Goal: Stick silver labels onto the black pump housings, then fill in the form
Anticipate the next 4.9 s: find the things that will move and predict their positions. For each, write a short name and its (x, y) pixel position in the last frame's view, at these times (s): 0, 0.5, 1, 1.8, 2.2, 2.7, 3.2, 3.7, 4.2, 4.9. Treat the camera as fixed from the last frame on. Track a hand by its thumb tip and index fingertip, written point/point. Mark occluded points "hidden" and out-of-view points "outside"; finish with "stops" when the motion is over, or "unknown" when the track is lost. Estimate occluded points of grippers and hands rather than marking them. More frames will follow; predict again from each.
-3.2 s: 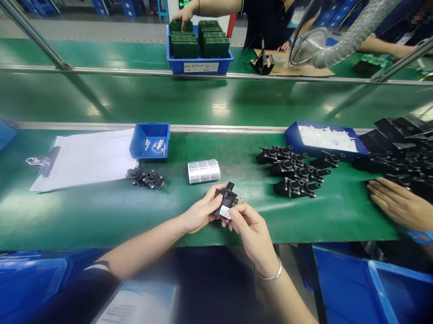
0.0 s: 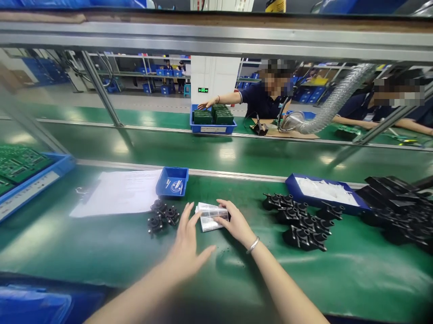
sheet of silver labels: (212, 217) (235, 230) (234, 238) (234, 239) (235, 239) (233, 238) (231, 240) (229, 239) (230, 242) (219, 218)
left hand: (208, 242)/(200, 212) (233, 222)/(231, 222) (233, 221)/(228, 225) (233, 220)/(227, 226) (234, 221)/(229, 226) (232, 222)/(228, 224) (229, 224)/(227, 225) (227, 224)/(228, 223) (228, 225)/(232, 224) (285, 253)/(291, 228)
right hand: (216, 217)/(216, 202) (243, 224)/(242, 221) (240, 226)/(242, 230) (241, 225)/(242, 232) (243, 222)/(247, 234) (250, 224)/(252, 216) (239, 221)/(242, 213) (238, 228)/(240, 220) (229, 216)/(230, 220) (350, 285)/(349, 295)

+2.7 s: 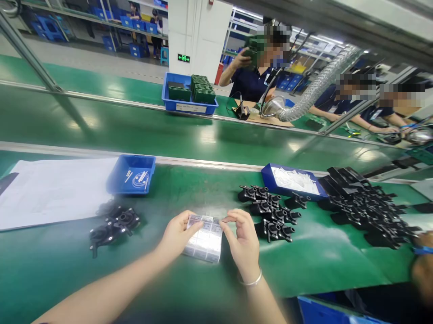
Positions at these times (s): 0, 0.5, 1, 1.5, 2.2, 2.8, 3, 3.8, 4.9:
black pump housing: (267, 230) (267, 230) (267, 230) (267, 230) (267, 230) (227, 246) (215, 252) (210, 248) (209, 247)
sheet of silver labels: (204, 238) (202, 241) (200, 240) (201, 243) (190, 216) stops
small silver label: hidden hidden hidden hidden (315, 287) (254, 275) (222, 270) (210, 263) (214, 259)
small silver label: hidden hidden hidden hidden outside outside (261, 323) (244, 307) (247, 306)
left hand: (204, 223)/(200, 224) (201, 225)/(199, 225) (199, 225)/(200, 222) (200, 228)/(204, 225) (257, 253)/(266, 228) (235, 249)/(232, 246) (217, 248)/(219, 243) (207, 242)/(212, 234) (208, 241)/(211, 233)
right hand: (225, 224)/(226, 216) (212, 224)/(217, 213) (210, 232)/(213, 222) (200, 220)/(201, 222) (316, 286)/(312, 294) (263, 276)/(264, 290) (230, 265)/(233, 278) (214, 257)/(219, 272) (218, 256)/(225, 269)

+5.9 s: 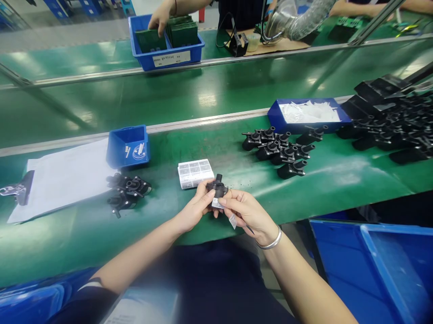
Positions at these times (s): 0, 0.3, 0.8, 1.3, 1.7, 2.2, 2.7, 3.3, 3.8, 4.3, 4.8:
black pump housing: (217, 193) (217, 192) (214, 190) (209, 190) (189, 201) (143, 198) stops
black pump housing: (290, 169) (290, 169) (290, 169) (290, 169) (290, 169) (290, 169) (289, 174) (219, 199) (220, 196) stops
small silver label: (218, 203) (219, 204) (215, 200) (206, 198) hidden hidden hidden hidden hidden hidden hidden
small silver label: (233, 221) (233, 221) (245, 216) (246, 224) (245, 221) (293, 200) (300, 189) (253, 205) (223, 208) stops
small silver label: (252, 230) (250, 230) (256, 233) (262, 237) (268, 239) (290, 216) (310, 196) (289, 239) hidden hidden hidden
left hand: (214, 190)/(217, 182) (218, 193)/(217, 182) (219, 193)/(214, 178) (199, 177)/(215, 184) (200, 208)/(191, 190) (155, 197)/(142, 188) unknown
right hand: (219, 198)/(228, 208) (220, 198)/(230, 207) (237, 190)/(234, 187) (236, 198)/(233, 200) (244, 202)/(239, 200) (302, 189)/(298, 185) (297, 168)/(294, 168) (262, 203)/(254, 185) (228, 206)/(236, 204) (226, 206)/(236, 204) (224, 207)/(235, 203)

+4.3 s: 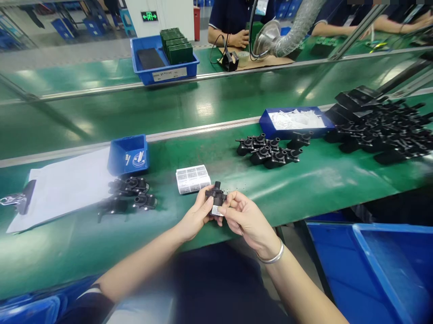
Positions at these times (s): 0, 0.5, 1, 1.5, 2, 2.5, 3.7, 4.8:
black pump housing: (216, 200) (216, 199) (215, 199) (213, 199) (206, 195) (182, 209) (125, 210) (125, 210)
black pump housing: (245, 146) (245, 146) (245, 146) (245, 146) (245, 146) (245, 146) (219, 205) (218, 199)
small silver label: (217, 211) (217, 211) (217, 210) (217, 211) (201, 202) hidden hidden hidden
small silver label: hidden hidden hidden (236, 230) (252, 229) (250, 209) hidden (217, 211)
left hand: (213, 198)/(216, 188) (212, 197)/(215, 188) (212, 197)/(215, 188) (218, 204)/(215, 188) (213, 199)/(214, 191) (190, 217)/(188, 201) (219, 201)/(227, 195) (211, 199)/(214, 191)
right hand: (220, 207)/(230, 205) (219, 209)/(230, 205) (219, 207)/(229, 204) (220, 205)/(228, 203) (242, 200)/(244, 199) (251, 196)/(250, 194) (245, 186)/(238, 177) (222, 210)/(226, 194)

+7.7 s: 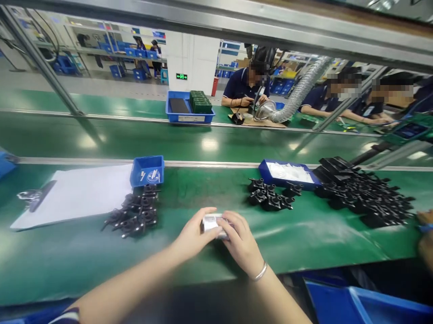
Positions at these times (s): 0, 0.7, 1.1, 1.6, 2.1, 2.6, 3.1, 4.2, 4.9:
sheet of silver labels: (214, 225) (228, 242) (228, 233) (223, 231) (222, 231) (221, 229) (220, 230) hidden (198, 192)
small silver label: hidden hidden hidden hidden hidden hidden hidden (257, 233) (274, 248)
small silver label: hidden hidden hidden hidden hidden hidden (234, 244) hidden (298, 304)
left hand: (217, 233)/(214, 212) (226, 230)/(223, 235) (225, 228)/(224, 231) (219, 221)/(218, 225) (217, 220)/(216, 225) (219, 226)/(215, 224) (218, 225)/(215, 224) unknown
right hand: (226, 234)/(219, 219) (233, 232)/(236, 240) (232, 231)/(234, 234) (229, 226)/(230, 227) (230, 226)/(230, 231) (235, 223)/(237, 218) (240, 229)/(242, 218) (262, 236)/(261, 242) (281, 247)/(277, 254)

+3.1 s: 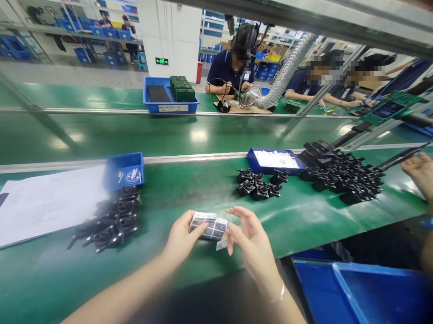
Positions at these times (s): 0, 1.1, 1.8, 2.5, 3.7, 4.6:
black pump housing: (246, 188) (246, 188) (242, 194) (202, 229) stops
sheet of silver labels: (208, 227) hidden (183, 190) stops
small silver label: hidden (245, 230) (263, 240) (221, 234) (205, 239) (205, 240)
small silver label: (222, 244) hidden (288, 294) (249, 280) (230, 274) (230, 274)
right hand: (227, 228)/(230, 214) (251, 233)/(250, 237) (269, 239)/(266, 246) (225, 232)/(229, 242) (207, 233)/(214, 246) (208, 233)/(215, 246)

